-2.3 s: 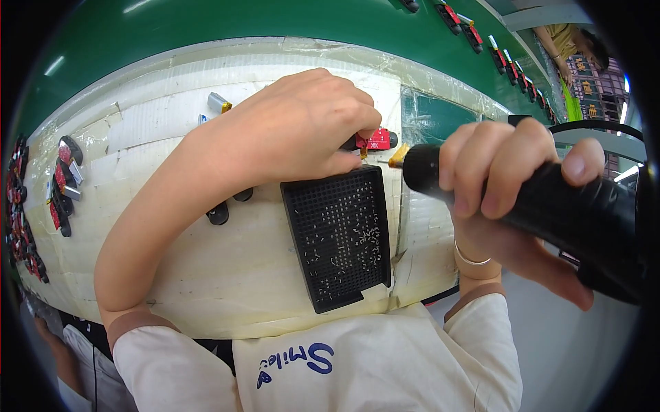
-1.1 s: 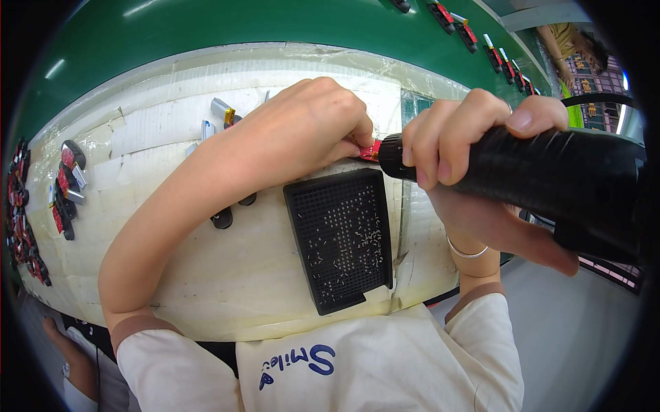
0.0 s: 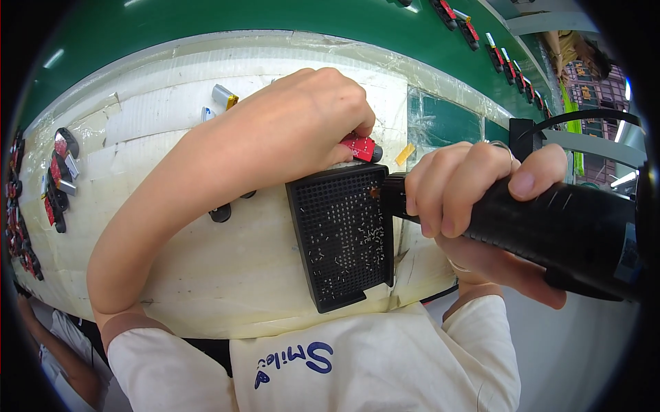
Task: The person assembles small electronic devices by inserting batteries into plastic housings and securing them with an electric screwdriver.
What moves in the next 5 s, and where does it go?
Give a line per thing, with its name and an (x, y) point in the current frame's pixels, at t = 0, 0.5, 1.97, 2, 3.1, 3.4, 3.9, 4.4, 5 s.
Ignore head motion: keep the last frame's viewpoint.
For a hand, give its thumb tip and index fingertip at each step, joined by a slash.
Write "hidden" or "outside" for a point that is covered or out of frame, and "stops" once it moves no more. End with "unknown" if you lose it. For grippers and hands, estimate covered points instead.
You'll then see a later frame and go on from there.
black electric screwdriver: (521, 218) (528, 168) (525, 216) (530, 219) (549, 199) (546, 256) (528, 209) (540, 178) (537, 172)
red circuit board in black housing: hidden hidden (384, 129) (386, 135) (384, 146) (385, 144) (378, 146) stops
left hand: (341, 149)/(348, 131) (338, 153)/(344, 135) (357, 114)/(362, 97) (357, 126)/(360, 108) (368, 148)/(363, 131) (348, 210)/(346, 199) (350, 149)/(369, 132) (351, 155)/(358, 137) (348, 155)/(370, 135)
right hand: (546, 328)/(538, 184) (580, 292)/(567, 94) (546, 328)/(547, 187) (550, 333)/(555, 190) (578, 341)/(606, 151) (560, 357)/(596, 242) (551, 315)/(544, 174) (562, 326)/(589, 144) (554, 304)/(558, 144)

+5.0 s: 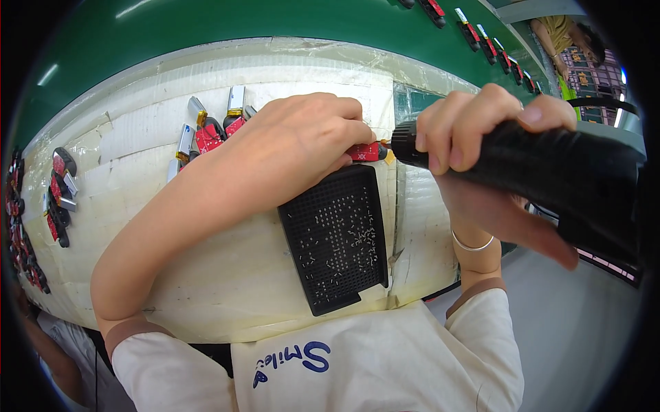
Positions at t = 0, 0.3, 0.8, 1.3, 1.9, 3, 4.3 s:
black electric screwdriver: (526, 165) (518, 219) (515, 216) (533, 162) (527, 153) (507, 186) (531, 231)
red circuit board in black housing: hidden (282, 141) (282, 141) (367, 149) (365, 147) (361, 150) (409, 45)
left hand: (335, 158)/(355, 136) (315, 54)/(335, 29) outside (337, 149)/(342, 135) (332, 146)/(341, 130) (348, 157)/(358, 142) (378, 35)/(377, 28)
right hand: (552, 303)/(545, 133) (551, 335)/(551, 189) (546, 329)/(536, 181) (566, 295)/(560, 115) (563, 281)/(543, 115) (544, 325)/(547, 146) (533, 368)/(577, 213)

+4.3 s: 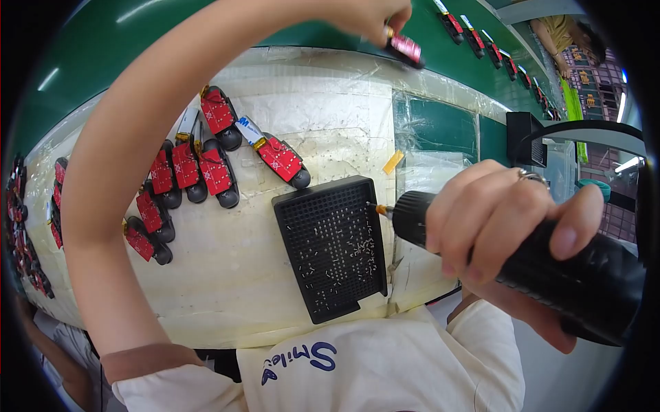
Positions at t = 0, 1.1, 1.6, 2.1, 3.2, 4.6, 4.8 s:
black electric screwdriver: (526, 255) (510, 172) (492, 245) (526, 241) (494, 250) (517, 186) (515, 184)
red circuit board in black housing: (280, 160) (349, 154) (331, 166) (333, 169) hidden hidden hidden
red circuit board in black housing: hidden hidden hidden hidden (262, 171) (352, 166) (349, 165)
left hand: (373, 39)/(371, 32) (332, 151)/(334, 135) (325, 156)/(343, 125) (327, 169)/(331, 147) (352, 11)/outside (337, 156)/(343, 146) (337, 154)/(342, 146)
right hand: (523, 386)/(574, 246) (551, 331)/(532, 112) (536, 359)/(511, 188) (529, 395)/(592, 222) (518, 364)/(511, 226) (542, 322)/(535, 134) (542, 325)/(536, 137)

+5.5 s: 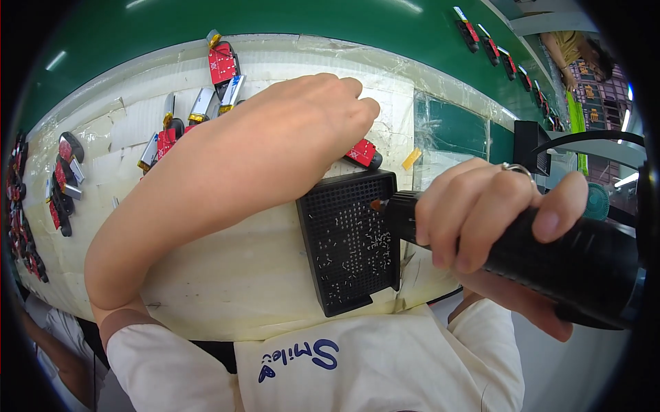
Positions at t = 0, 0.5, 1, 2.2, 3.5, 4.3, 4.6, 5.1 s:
black electric screwdriver: (521, 245) (502, 242) (516, 162) (524, 256) (552, 167) (541, 152) (521, 240) (509, 242)
red circuit board in black housing: (360, 152) (346, 157) (348, 151) (460, 31) (478, 35) stops
left hand: (327, 150)/(345, 124) (332, 152)/(342, 132) (332, 154)/(342, 137) (431, 11)/(434, 9) (369, 141)/(370, 126) (359, 146)/(375, 125) (355, 140)/(377, 117) (353, 147)/(369, 127)
right hand: (541, 359)/(560, 217) (534, 357)/(534, 199) (574, 321)/(548, 83) (523, 336)/(533, 244) (579, 283)/(577, 115) (568, 270)/(550, 110) (556, 350)/(544, 189) (532, 356)/(537, 218)

